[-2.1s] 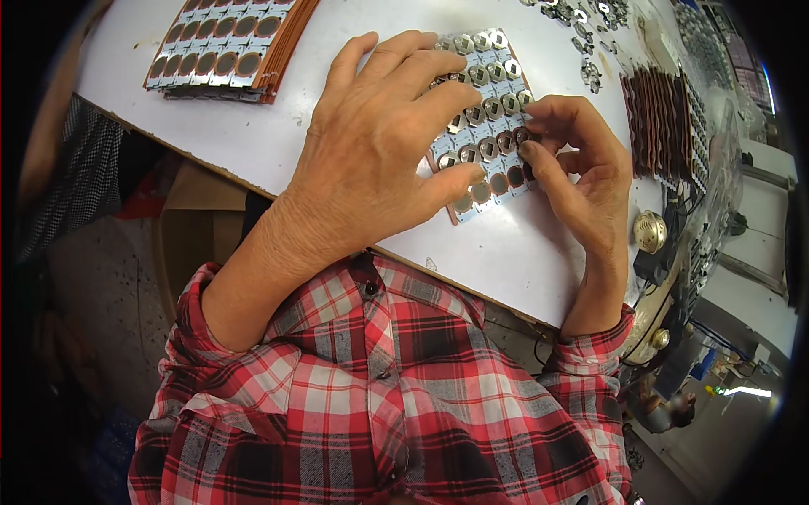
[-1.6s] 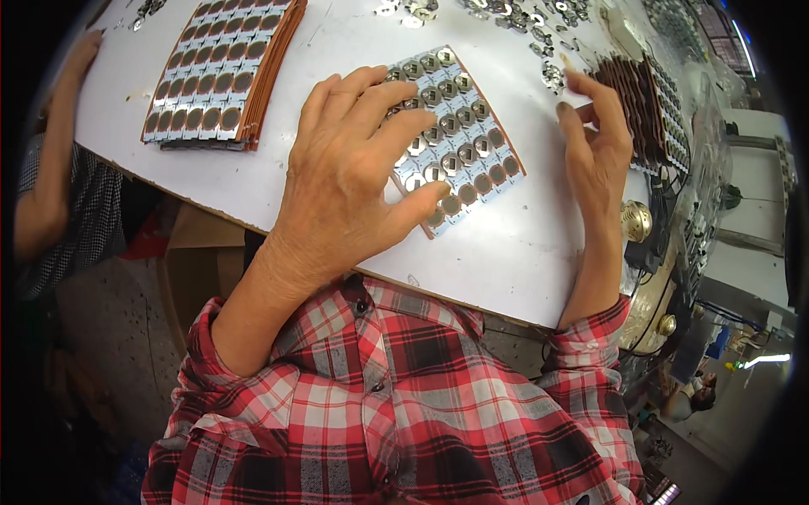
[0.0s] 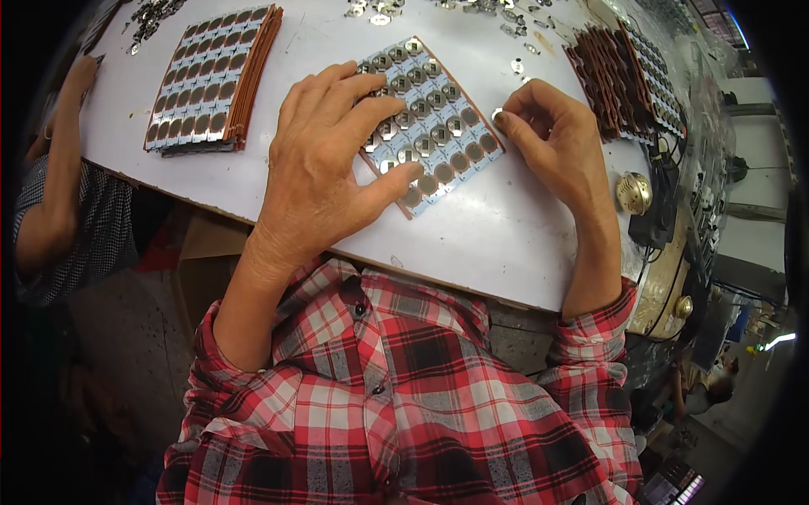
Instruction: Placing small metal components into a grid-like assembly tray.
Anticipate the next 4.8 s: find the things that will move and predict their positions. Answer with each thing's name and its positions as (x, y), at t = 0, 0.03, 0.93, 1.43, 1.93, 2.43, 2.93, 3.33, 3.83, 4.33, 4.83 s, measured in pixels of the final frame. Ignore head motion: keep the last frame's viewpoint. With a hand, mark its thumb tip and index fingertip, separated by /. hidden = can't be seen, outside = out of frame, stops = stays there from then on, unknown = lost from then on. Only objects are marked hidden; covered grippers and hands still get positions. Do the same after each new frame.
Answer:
light blue grid assembly tray: (423, 124) (423, 125) (423, 127) (421, 126) (421, 131) (420, 130) (424, 126) (418, 124) (402, 106) (390, 114) (404, 107)
small round metal component: (497, 115) (498, 117) (480, 117) (466, 119) (471, 125) (464, 118) stops
small round metal component: hidden hidden hidden hidden hidden hidden (528, 84) (519, 84) (441, 145) (415, 168) (395, 178)
left hand: (393, 165)/(393, 107) (394, 165)/(394, 106) (413, 172)/(422, 108) (413, 170)/(423, 108) (417, 170)/(426, 110) (414, 170)/(422, 112) (414, 166)/(427, 106) (414, 163)/(422, 103) (408, 126)/(413, 101) (379, 131)/(388, 97) (386, 140)/(387, 76)
right hand: (504, 117)/(509, 115) (505, 117)/(510, 115) (487, 116)/(485, 103) (481, 118)/(476, 107) (483, 127)/(477, 116) (549, 86)/(547, 71) (535, 86)/(538, 80) (522, 84)/(525, 81) (457, 133)/(455, 123) (442, 153)/(442, 138) (422, 159)/(422, 147)

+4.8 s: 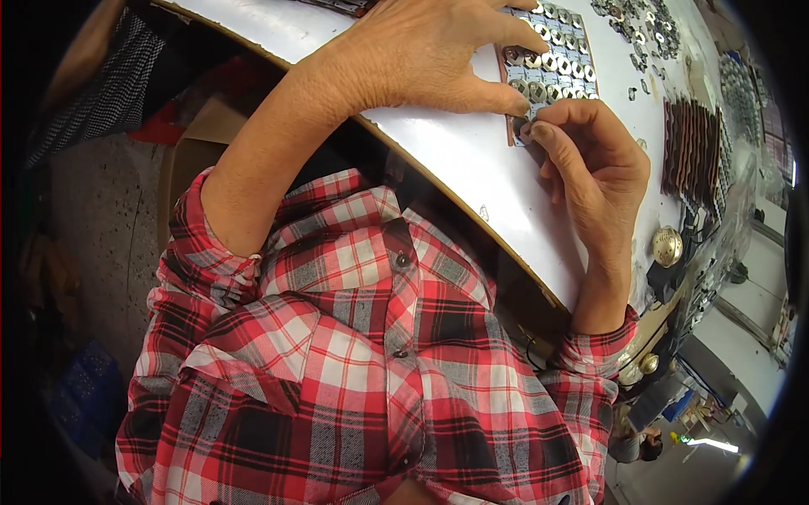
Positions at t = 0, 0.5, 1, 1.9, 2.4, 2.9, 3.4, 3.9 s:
left hand: (521, 92)/(542, 38) (517, 97)/(540, 38) (512, 102)/(556, 51) (519, 98)/(544, 39) (518, 98)/(537, 39) unknown
right hand: (540, 127)/(543, 116) (533, 136)/(534, 123) (560, 124)/(557, 113) (567, 120)/(561, 109) (562, 117)/(554, 104) (556, 130)/(561, 107) (551, 134)/(556, 127) (544, 134)/(546, 133)

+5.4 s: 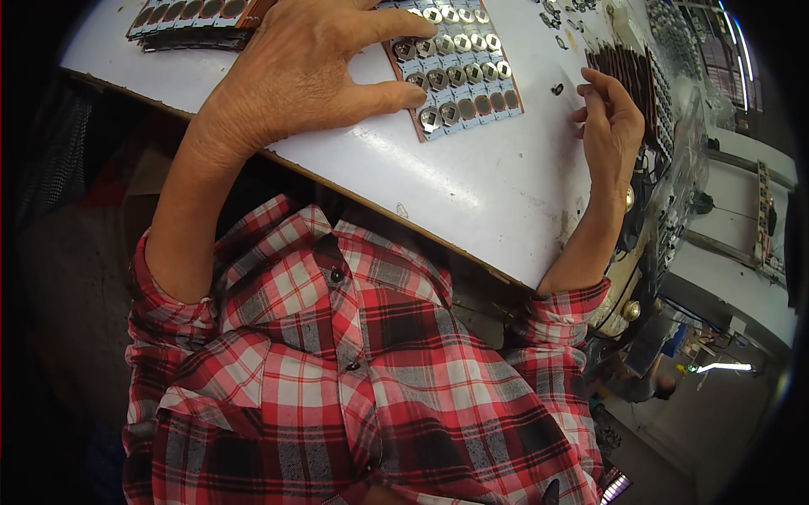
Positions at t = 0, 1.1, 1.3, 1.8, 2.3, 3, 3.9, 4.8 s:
small round metal component: (557, 88) (552, 87) (554, 97) (478, 101) (475, 106) stops
right hand: (593, 92)/(580, 73) (551, 90)/(547, 86) (561, 96)/(559, 88) (483, 100)/(478, 78) (480, 108)/(482, 98) (556, 69)/(559, 46) (563, 100)/(554, 85) (540, 119)/(532, 105)

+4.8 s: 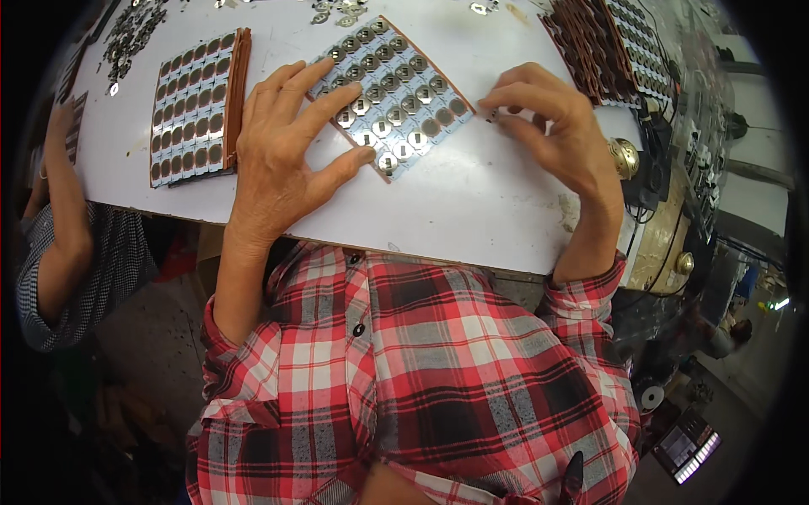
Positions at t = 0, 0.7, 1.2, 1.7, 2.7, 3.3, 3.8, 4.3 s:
light blue grid assembly tray: (386, 96) (387, 97) (387, 94) (391, 100) (384, 95) (376, 100) (373, 119) (374, 118)
small round metal component: (493, 115) (515, 106) (434, 123) (434, 135) (419, 156) stops
bunch of small metal components: hidden hidden hidden hidden outside (464, 53) (456, 25) (456, 25)
left hand: (351, 149)/(354, 90) (359, 148)/(356, 91) (368, 147)/(360, 85) (385, 142)/(375, 87) (400, 163)/(385, 111) (391, 156)/(375, 111) (373, 136)/(355, 115) (365, 129)/(353, 115)
right hand: (508, 112)/(492, 103) (528, 109)/(518, 92) (445, 111)/(439, 104) (452, 126)/(444, 118) (471, 3)/outside (492, 81)/(476, 48) (520, 66)/(524, 42) (530, 46)/(529, 32)

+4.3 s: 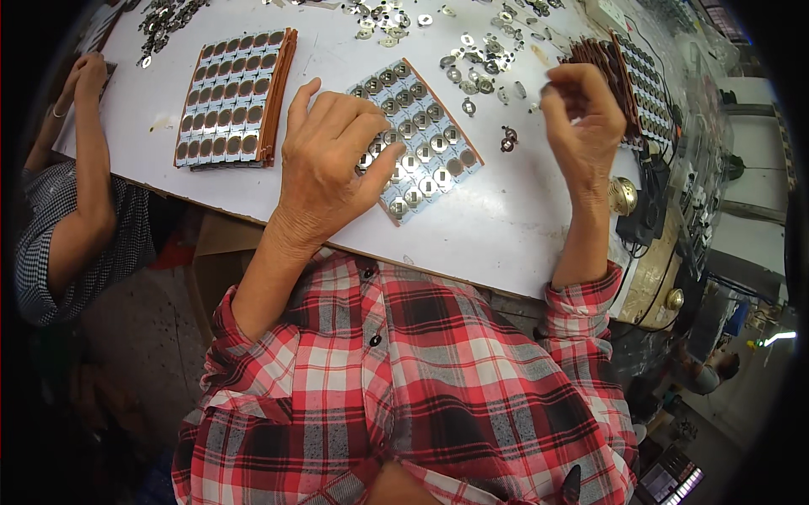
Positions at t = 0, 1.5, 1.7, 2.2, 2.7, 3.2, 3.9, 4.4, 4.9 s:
small round metal component: hidden hidden hidden hidden hidden (559, 106) (460, 164) stops
left hand: (392, 146)/(383, 131) (391, 149)/(384, 132) (391, 149)/(384, 133) (385, 148)/(381, 133) (384, 147)/(382, 131) (384, 147)/(381, 132) (414, 185)/(424, 136) (416, 196)/(424, 138) (419, 196)/(424, 136)
right hand: (548, 87)/(549, 74) (514, 85)/(518, 70) (557, 89)/(555, 76) (529, 116)/(530, 106) (573, 113)/(558, 99) (565, 103)/(561, 89) (472, 154)/(461, 153) (474, 154)/(458, 145) (471, 161)/(458, 143)

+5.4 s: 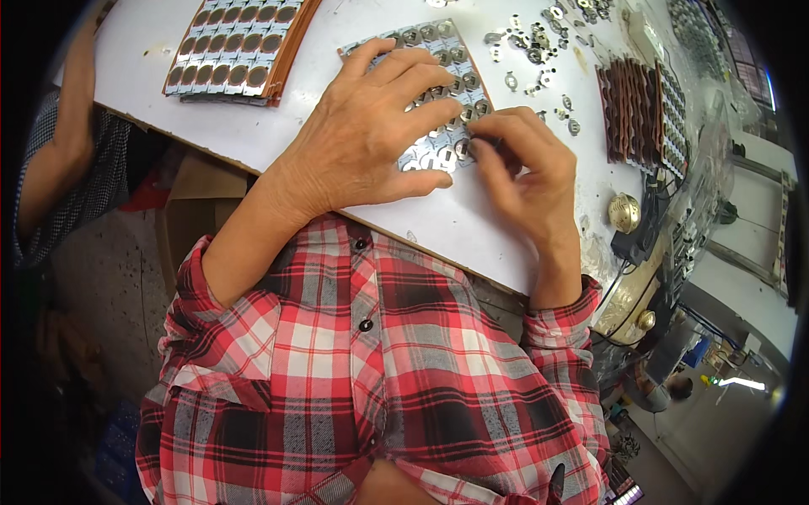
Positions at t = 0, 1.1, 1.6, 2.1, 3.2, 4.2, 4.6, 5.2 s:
light blue grid assembly tray: (423, 98) hidden (426, 91) (429, 92) hidden (454, 106) (683, 129) (689, 146)
small round metal component: (464, 150) (480, 134) (480, 134) (480, 134) (480, 134) hidden hidden hidden
small round metal component: hidden (507, 125) (506, 169) (515, 157) (497, 127) hidden hidden hidden
right hand: (488, 142)/(485, 127) (511, 122)/(507, 106) (529, 126)/(530, 138) (513, 162)/(511, 147) (502, 128)/(501, 116) (436, 162)/(524, 86) (667, 137)/(709, 159) (566, 111)/(573, 101)

